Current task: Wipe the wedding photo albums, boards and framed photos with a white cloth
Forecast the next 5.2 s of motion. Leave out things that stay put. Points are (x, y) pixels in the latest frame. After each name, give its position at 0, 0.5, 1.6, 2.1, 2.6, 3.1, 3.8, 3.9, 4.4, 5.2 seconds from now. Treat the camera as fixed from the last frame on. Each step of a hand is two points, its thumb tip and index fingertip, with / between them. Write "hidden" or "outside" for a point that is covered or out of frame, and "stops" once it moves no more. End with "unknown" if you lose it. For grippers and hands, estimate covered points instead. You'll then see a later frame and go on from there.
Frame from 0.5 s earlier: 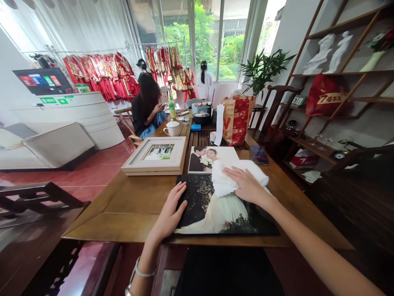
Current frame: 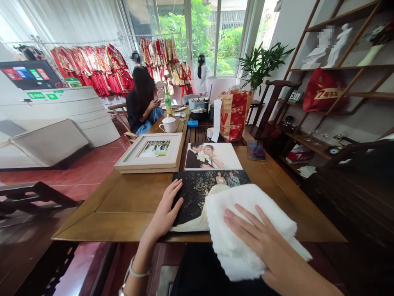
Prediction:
white cloth: (251, 229) (238, 174) (244, 180) (251, 181) (266, 229) (232, 178) (246, 195) (243, 193) (198, 180) (212, 204)
right hand: (271, 261)/(223, 219) (243, 188)/(220, 170) (254, 198)/(227, 178) (255, 197)/(232, 175) (286, 264)/(236, 221) (236, 195)/(212, 176) (260, 219)/(225, 192) (254, 214)/(221, 190) (207, 193)/(182, 183) (222, 227)/(192, 200)

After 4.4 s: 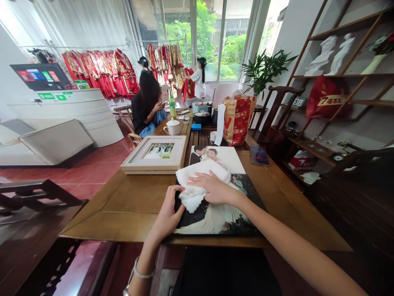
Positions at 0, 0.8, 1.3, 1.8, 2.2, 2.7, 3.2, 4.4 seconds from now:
white cloth: (202, 183) (216, 207) (230, 180) (222, 232) (237, 183) (225, 211) (232, 185) (262, 221)
left hand: (183, 202)/(185, 191) (183, 199)/(183, 181) (184, 200)/(183, 181) (180, 198)/(184, 182) (182, 198)/(188, 185) stops
right hand: (211, 196)/(186, 185) (225, 230)/(196, 203) (231, 194)/(212, 176) (246, 268)/(199, 229) (241, 201)/(218, 180) (234, 241)/(204, 207) (231, 201)/(213, 180) (278, 249)/(242, 210)

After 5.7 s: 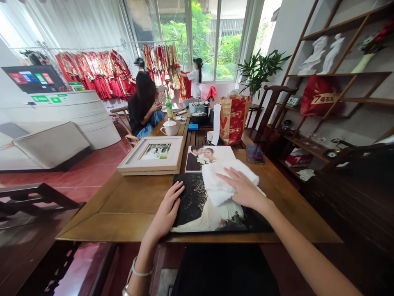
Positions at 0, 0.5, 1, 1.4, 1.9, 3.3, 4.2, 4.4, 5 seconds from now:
white cloth: (230, 182) (224, 226) (210, 181) (227, 228) (223, 194) (223, 216) (233, 219) (235, 220) (235, 194)
right hand: (237, 196)/(217, 176) (249, 254)/(208, 216) (209, 195)/(196, 174) (220, 256)/(200, 216) (213, 212)/(206, 185) (218, 236)/(198, 203) (235, 248)/(207, 208) (238, 253)/(209, 210) (232, 214)/(215, 187)

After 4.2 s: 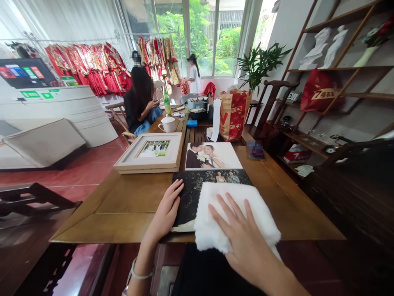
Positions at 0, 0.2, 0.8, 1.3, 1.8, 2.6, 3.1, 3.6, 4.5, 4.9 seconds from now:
white cloth: (235, 217) (236, 218) (236, 192) (238, 189) (247, 190) (248, 184) (254, 196) (245, 209) (228, 230) (213, 179)
right hand: (236, 247)/(207, 206) (240, 251)/(209, 208) (233, 212)/(215, 185) (235, 206)/(218, 181) (246, 209)/(225, 184) (246, 201)/(227, 178) (255, 216)/(229, 189) (246, 234)/(219, 198) (240, 266)/(200, 221) (210, 195)/(196, 175)

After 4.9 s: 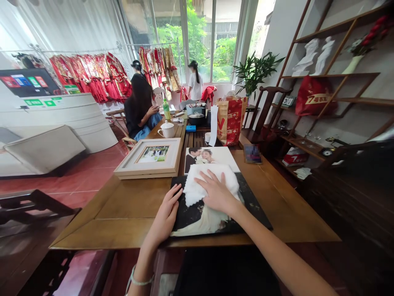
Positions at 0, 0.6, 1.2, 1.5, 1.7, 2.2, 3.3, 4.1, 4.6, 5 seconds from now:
white cloth: (211, 183) (236, 211) (256, 213) (257, 212) (244, 184) (248, 210) (242, 202) (235, 204) (242, 195) (251, 231)
right hand: (209, 200)/(195, 180) (244, 237)/(213, 206) (262, 240)/(230, 203) (264, 236)/(231, 203) (244, 198)/(225, 179) (253, 237)/(224, 202) (246, 223)/(222, 194) (243, 229)/(215, 200) (247, 216)/(222, 190) (261, 264)/(223, 220)

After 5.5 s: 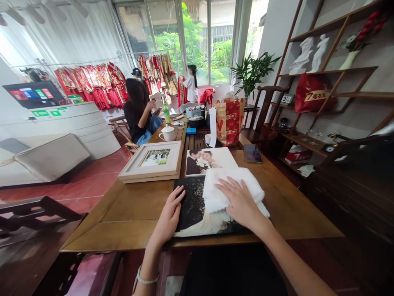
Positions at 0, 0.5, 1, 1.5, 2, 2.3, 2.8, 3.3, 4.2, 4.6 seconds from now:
white cloth: (233, 190) (227, 203) (198, 179) (211, 192) (213, 188) (210, 214) (230, 184) (226, 228) (229, 225) (236, 182)
right hand: (234, 208)/(215, 187) (233, 228)/(206, 202) (210, 184)/(190, 185) (215, 209)/(196, 198) (205, 204)/(199, 189) (200, 235)/(189, 213) (222, 197)/(213, 183) (229, 257)/(206, 235) (233, 256)/(208, 233) (230, 193)/(221, 176)

